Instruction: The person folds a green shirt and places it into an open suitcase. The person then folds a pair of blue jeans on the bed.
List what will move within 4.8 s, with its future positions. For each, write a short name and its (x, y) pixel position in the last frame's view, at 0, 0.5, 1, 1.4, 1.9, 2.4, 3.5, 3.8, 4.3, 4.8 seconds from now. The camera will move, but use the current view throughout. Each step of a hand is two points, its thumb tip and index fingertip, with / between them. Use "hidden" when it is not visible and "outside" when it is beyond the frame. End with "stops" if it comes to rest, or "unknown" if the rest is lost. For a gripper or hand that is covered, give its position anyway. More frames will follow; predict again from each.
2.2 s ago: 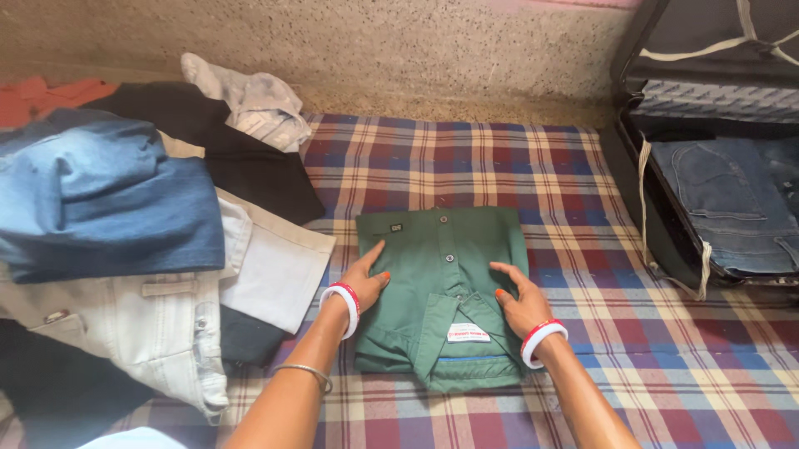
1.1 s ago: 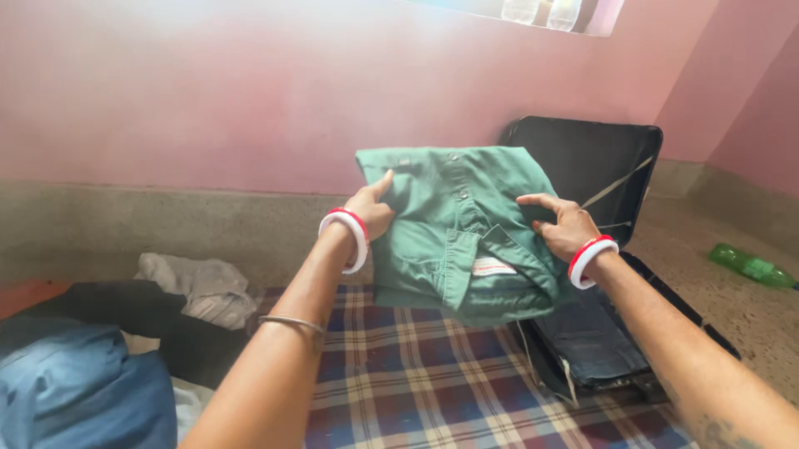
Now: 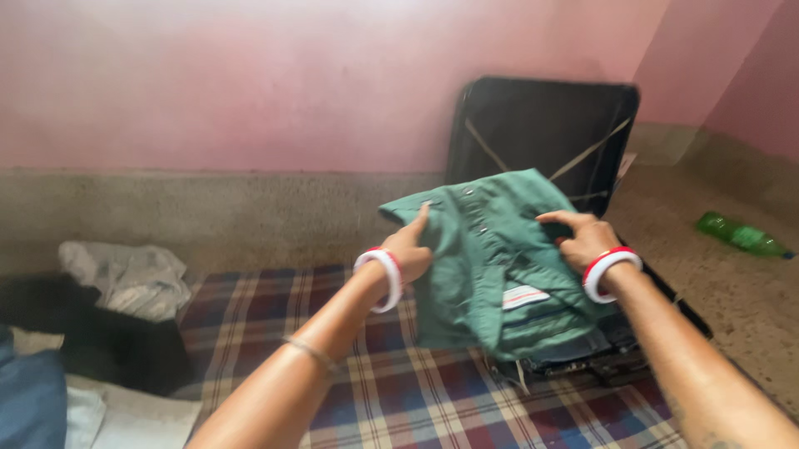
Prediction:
green button-up shirt: (497, 264) (564, 281) (591, 293) (586, 282) (597, 275) (584, 269) (597, 258) (616, 252) (607, 257) (607, 257)
left hand: (419, 257)/(425, 198) (517, 276)/(514, 226) (561, 288)/(549, 241) (559, 262)/(534, 259) (562, 264)/(555, 228) (589, 269)/(557, 234) (606, 257)/(586, 220) (611, 261)/(586, 217) (548, 231)/(519, 179) (373, 228)/(341, 171)
right hand: (561, 244)/(540, 218) (633, 267)/(615, 243) (649, 284)/(632, 264) (645, 276)/(636, 249) (662, 271)/(669, 244) (592, 261)/(601, 239) (605, 270)/(615, 250) (609, 268)/(615, 246) (551, 229)/(557, 200) (375, 221)/(377, 190)

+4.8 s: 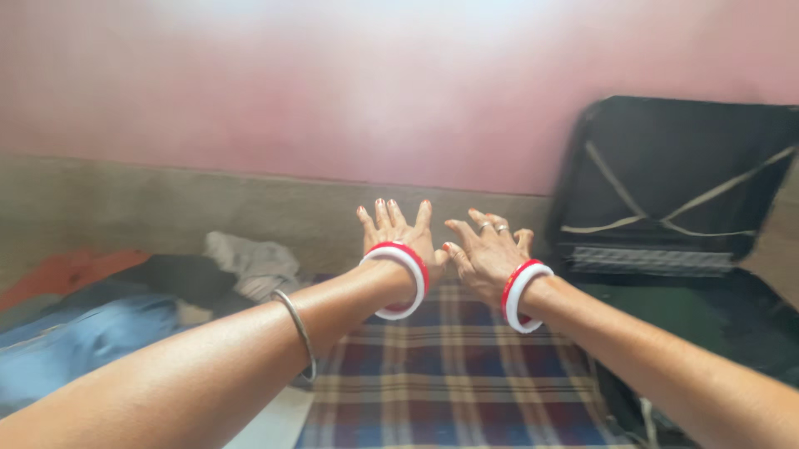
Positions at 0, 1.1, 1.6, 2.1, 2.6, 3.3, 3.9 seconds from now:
blue jeans with yellow waistband lining: (81, 349) (81, 349) (70, 333) (72, 341) (147, 318) (499, 362) (472, 383)
left hand: (446, 253)/(422, 198) (105, 328)/(113, 271) (95, 364)/(112, 299) (93, 347)/(112, 299) (115, 301)/(158, 257) (468, 303)/(480, 294) (442, 368)/(436, 329)
right hand: (449, 247)/(453, 219) (100, 363)/(110, 304) (65, 430)/(72, 334) (106, 374)/(75, 338) (183, 308)/(142, 275) (556, 333)/(525, 298) (501, 395)/(491, 343)

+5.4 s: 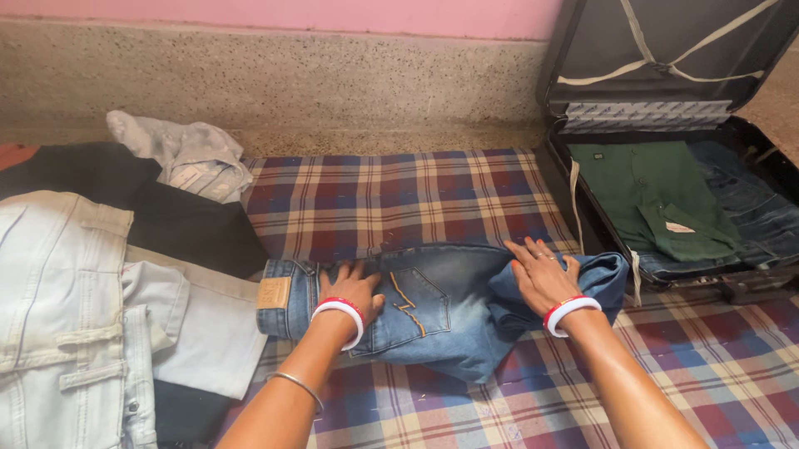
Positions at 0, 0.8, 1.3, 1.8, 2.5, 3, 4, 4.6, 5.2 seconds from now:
blue jeans with yellow waistband lining: (449, 306) (441, 309) (443, 311) (442, 315) (436, 325) (443, 318) (411, 283) (422, 315) (421, 309)
left hand: (382, 300)/(380, 272) (375, 309)/(359, 265) (368, 310)/(364, 275) (368, 316)/(357, 274) (335, 352)/(336, 283) (320, 323)/(327, 289) (306, 345)/(329, 315) (341, 372)/(355, 294) (349, 278)/(324, 231)
right hand: (515, 267)/(509, 241) (509, 287)/(507, 251) (599, 258)/(575, 229) (508, 283)/(515, 267) (447, 324)/(448, 284) (477, 345)/(469, 302) (481, 334)/(475, 290) (475, 335)/(485, 276) (496, 263)/(506, 267)

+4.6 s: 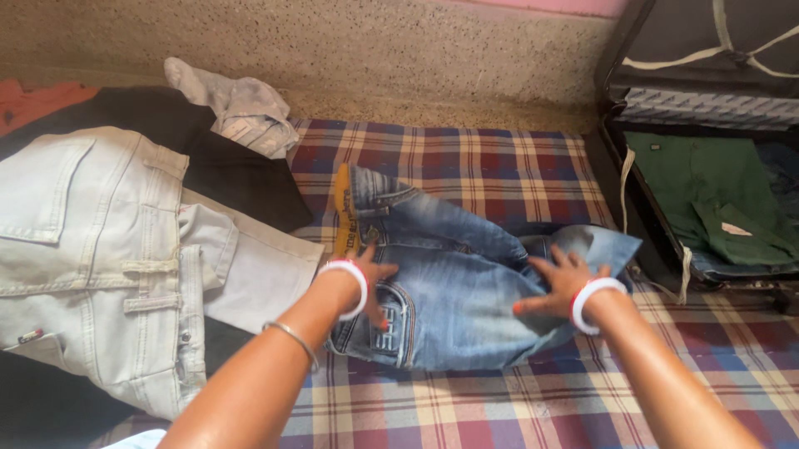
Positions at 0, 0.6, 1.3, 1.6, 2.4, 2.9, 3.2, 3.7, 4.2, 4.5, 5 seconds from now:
blue jeans with yellow waistband lining: (462, 289) (461, 284) (469, 288) (465, 295) (470, 229) (473, 257) (471, 259) (472, 261) (466, 256) (466, 254) (468, 242)
left hand: (381, 334)/(397, 262) (393, 246)/(372, 198) (419, 187)/(408, 179) (385, 215)/(361, 173) (378, 151)/(340, 88) (394, 239)/(394, 205) (392, 261)/(387, 226) (384, 275)/(355, 234) (364, 278)/(326, 218) (360, 283)/(323, 215) (358, 282)/(360, 214)
right hand: (514, 314)/(527, 259) (542, 245)/(550, 252) (524, 224)/(527, 228) (493, 235)/(502, 209) (570, 139)/(575, 131) (464, 234)/(474, 204) (451, 255)/(465, 224) (452, 271)/(468, 240) (375, 225)/(397, 192) (322, 207)/(381, 183) (377, 185)/(387, 190)

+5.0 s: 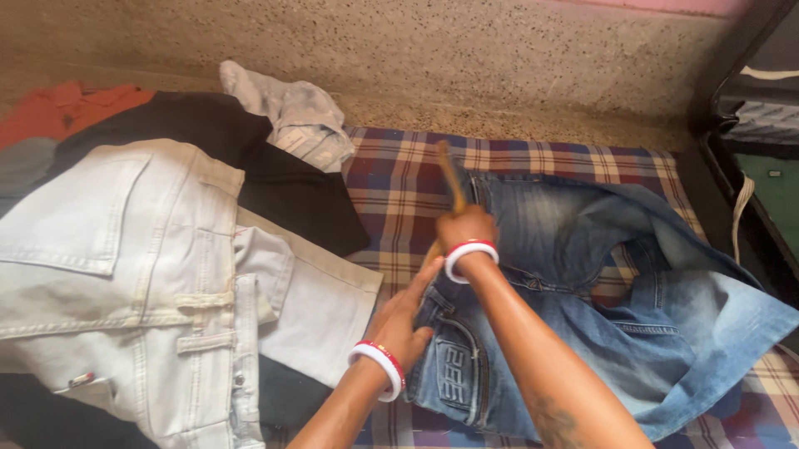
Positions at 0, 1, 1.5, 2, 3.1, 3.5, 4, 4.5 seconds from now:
blue jeans with yellow waistband lining: (562, 293) (462, 265) (476, 266) (469, 270) (469, 270) stops
left hand: (432, 332)/(438, 255) (412, 328)/(397, 273) (489, 332)/(465, 276) (483, 330)/(504, 277) (518, 314)/(538, 256) (557, 335)/(591, 289) (608, 351)/(576, 284) (566, 300)/(565, 283)
right hand: (448, 212)/(456, 218) (456, 285)/(458, 240) (609, 316)/(622, 294) (619, 309)/(607, 283) (609, 289)/(611, 275) (597, 354)/(585, 323) (623, 341)/(636, 282) (636, 349)/(684, 296)

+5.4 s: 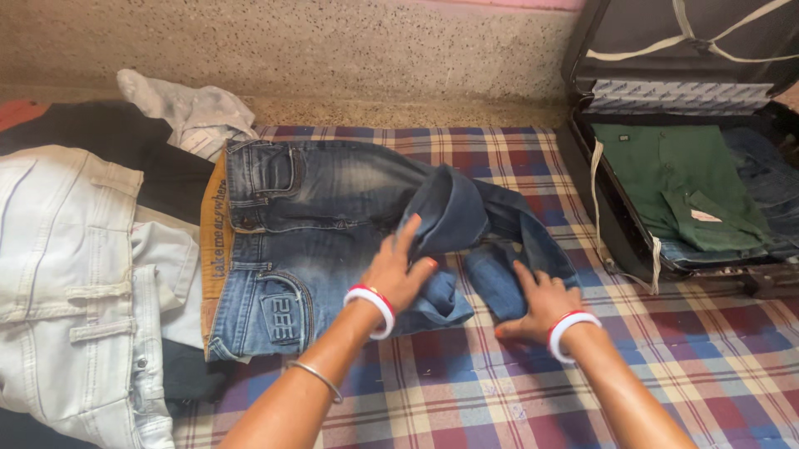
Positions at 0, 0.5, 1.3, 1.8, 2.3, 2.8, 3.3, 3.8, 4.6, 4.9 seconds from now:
blue jeans with yellow waistband lining: (368, 243) (371, 236) (386, 235) (388, 237) (386, 238) (391, 243) (388, 243) (389, 242) (389, 250) (393, 244)
left hand: (428, 269)/(410, 217) (420, 263)/(428, 233) (400, 352)/(427, 289) (375, 324)/(404, 295) (330, 340)/(371, 332) (385, 334)/(369, 272) (379, 348)/(366, 276) (334, 303)/(314, 260) (269, 378)/(300, 288) (262, 355)/(299, 286)
right hand: (502, 329)/(518, 258) (598, 216)/(583, 174) (532, 257)/(560, 194) (481, 296)/(490, 247) (511, 310)/(506, 287) (511, 298)/(527, 273) (529, 269)/(531, 238) (490, 302)/(494, 266) (414, 364)/(415, 286) (430, 355)/(413, 297)

